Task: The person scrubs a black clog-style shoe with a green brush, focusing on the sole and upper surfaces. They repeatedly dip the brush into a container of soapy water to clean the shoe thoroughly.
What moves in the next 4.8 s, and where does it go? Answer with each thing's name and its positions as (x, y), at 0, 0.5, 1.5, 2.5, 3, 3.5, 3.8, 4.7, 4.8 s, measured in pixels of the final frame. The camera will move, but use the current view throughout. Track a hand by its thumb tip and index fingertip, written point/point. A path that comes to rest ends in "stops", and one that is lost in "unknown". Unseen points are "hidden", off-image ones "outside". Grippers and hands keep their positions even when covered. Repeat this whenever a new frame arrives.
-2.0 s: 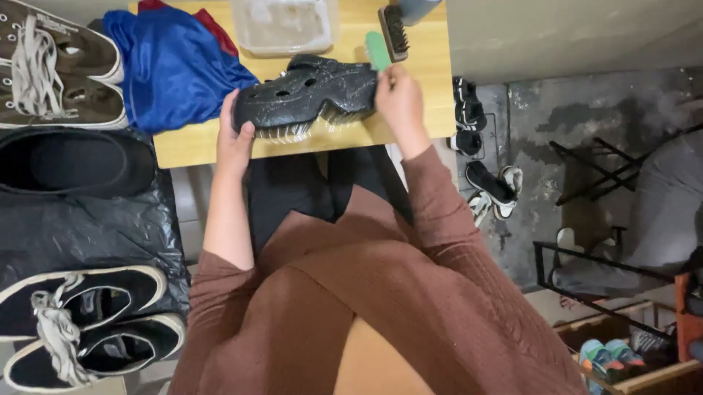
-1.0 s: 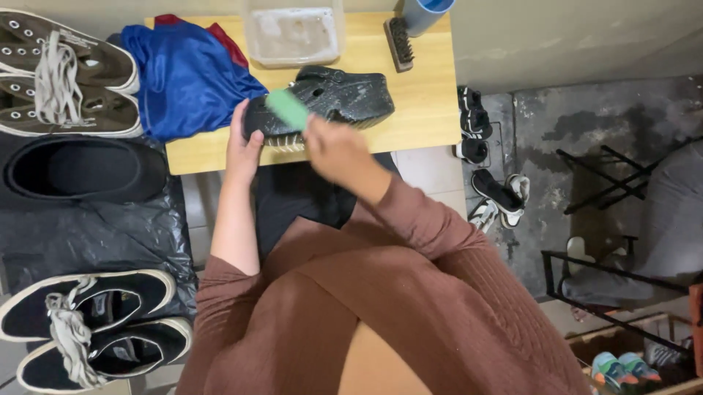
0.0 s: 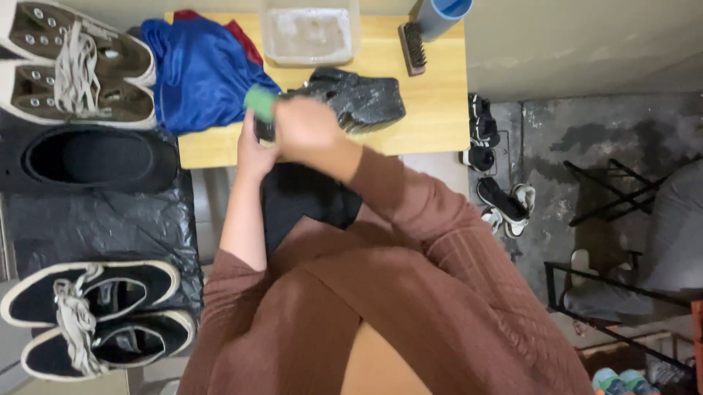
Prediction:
black platform clog with charms: (338, 100) (325, 106) (328, 105) (329, 104) (329, 109) (356, 98) (358, 95) (327, 105) (328, 104)
green scrub brush: (265, 105) (351, 106) (401, 105) (370, 108) (332, 97) (287, 82) (291, 79) (397, 100) (387, 115)
right hand: (269, 135)/(284, 130) (359, 125)/(360, 121) (407, 123)/(406, 123) (373, 130)/(375, 127) (334, 118)/(337, 112) (302, 93)/(306, 103) (305, 96)/(311, 100) (396, 123)/(397, 116) (394, 136)/(395, 129)

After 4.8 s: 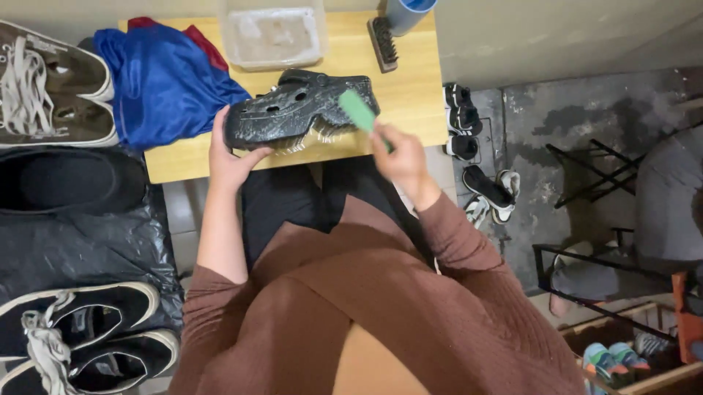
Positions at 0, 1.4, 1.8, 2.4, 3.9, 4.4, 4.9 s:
green scrub brush: (361, 115) (371, 109) (379, 92) (350, 106) (370, 74) (360, 116) (328, 119)
right hand: (369, 136)/(371, 129) (383, 127)/(379, 132) (376, 115)/(376, 118) (356, 128)/(357, 126) (375, 91)/(376, 92) (366, 136)/(367, 134) (333, 142)/(335, 139)

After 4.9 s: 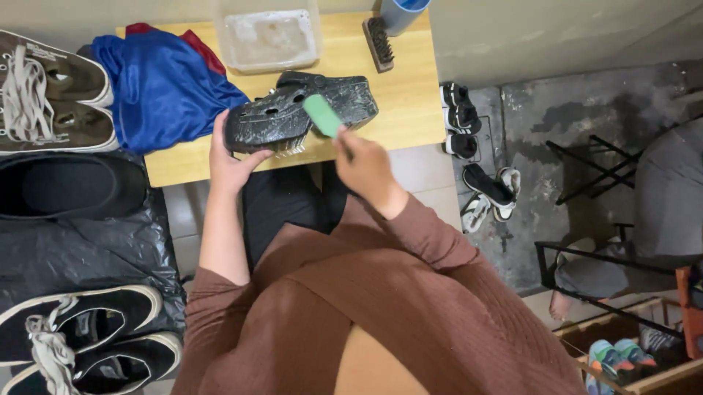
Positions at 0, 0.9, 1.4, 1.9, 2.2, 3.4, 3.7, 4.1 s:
black platform clog with charms: (299, 111) (303, 111) (300, 110) (301, 110) (302, 109) (310, 109) (322, 104) (320, 123)
green scrub brush: (327, 121) (275, 138) (362, 94) (384, 105) (390, 111) (286, 120) (297, 122) (339, 102)
left hand: (273, 154)/(227, 110) (280, 152)/(232, 106) (273, 154)/(226, 110) (275, 155)/(229, 110) (270, 152)/(226, 109) (287, 157)/(242, 105) (301, 148)/(265, 89) (304, 149)/(287, 96)
right hand: (333, 143)/(335, 141) (289, 162)/(296, 157) (367, 115)/(370, 108) (389, 124)/(389, 119) (394, 128)/(392, 128) (302, 140)/(304, 134) (318, 141)/(319, 144) (350, 125)/(351, 124)

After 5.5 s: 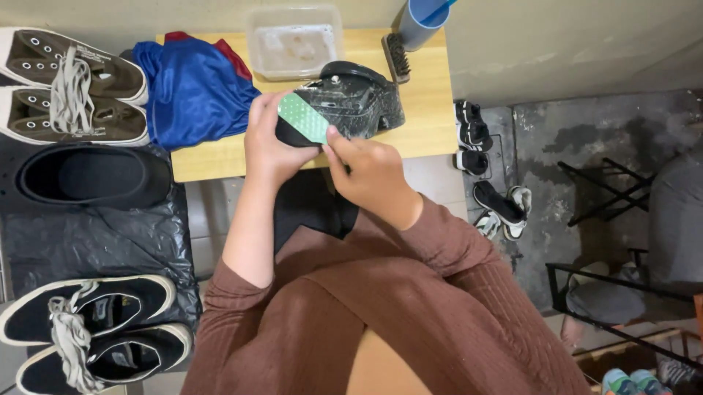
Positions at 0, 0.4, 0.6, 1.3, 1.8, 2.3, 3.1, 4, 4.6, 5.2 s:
black platform clog with charms: (343, 105) (337, 102) (342, 104) (328, 122) (328, 125) (324, 108) (303, 113) (300, 122) (301, 125) (320, 124)
green scrub brush: (310, 123) (311, 137) (304, 138) (346, 101) (341, 99) (333, 134) (348, 119) (373, 104) (356, 111) (402, 96)
left hand: (321, 147)/(292, 94) (314, 146)/(291, 93) (321, 151)/(301, 96) (316, 151)/(295, 100) (314, 158)/(298, 109) (303, 149)/(269, 99) (280, 160)/(237, 116) (266, 165)/(244, 120) (269, 163)/(247, 125) (279, 145)/(276, 125)
right hand: (329, 149)/(329, 144) (339, 156)/(341, 155) (327, 152)/(333, 154) (364, 124)/(363, 117) (356, 113)/(356, 118) (340, 159)/(342, 154) (354, 142)/(358, 139) (379, 119)/(379, 119) (359, 127)/(359, 128) (406, 114)/(405, 114)

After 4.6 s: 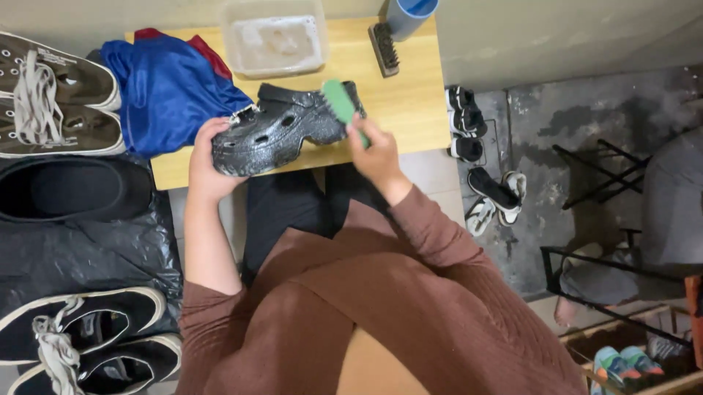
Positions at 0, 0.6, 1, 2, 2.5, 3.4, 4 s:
black platform clog with charms: (286, 125) (305, 123) (309, 121) (313, 124) (311, 118) (319, 117) (312, 113)
green scrub brush: (343, 108) (391, 90) (336, 100) (327, 85) (323, 94) (325, 119) (339, 124)
left hand: (254, 166)/(227, 129) (264, 147)/(258, 128) (273, 145)/(274, 125) (272, 137)/(298, 135) (269, 133)/(285, 121) (270, 142)/(273, 111) (268, 135)/(265, 107)
right hand: (346, 125)/(347, 126) (395, 108)/(395, 108) (347, 126)/(349, 120) (339, 118)/(345, 96) (335, 124)/(340, 102) (338, 143)/(340, 135) (349, 148)/(352, 154)

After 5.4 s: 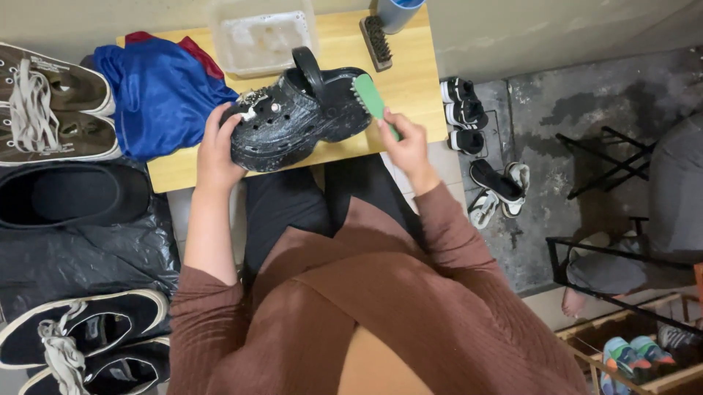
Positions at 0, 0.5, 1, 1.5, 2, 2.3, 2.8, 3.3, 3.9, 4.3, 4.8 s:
black platform clog with charms: (299, 115) (294, 123) (291, 126) (288, 121) (286, 123) (294, 123) stops
green scrub brush: (372, 102) (365, 111) (321, 107) (314, 121) (306, 109) (327, 107) (339, 128) (286, 37) (356, 112) (359, 100) (320, 111)
left hand: (251, 143)/(239, 114) (223, 137)/(237, 111) (323, 124)/(286, 78) (313, 137)/(286, 95) (321, 150)/(287, 97) (324, 149)/(286, 98) (320, 154)/(284, 96) (323, 142)/(282, 97) (326, 141)/(280, 98) (320, 147)/(283, 97) (320, 148)/(282, 96)
right hand: (379, 124)/(380, 118) (377, 122)/(380, 120) (337, 103)/(330, 106) (318, 122)/(330, 120) (302, 109)/(317, 112) (336, 103)/(353, 105) (350, 125)/(371, 126) (300, 39)/(307, 38) (371, 106)/(385, 108) (374, 100)/(382, 100) (330, 117)/(340, 120)

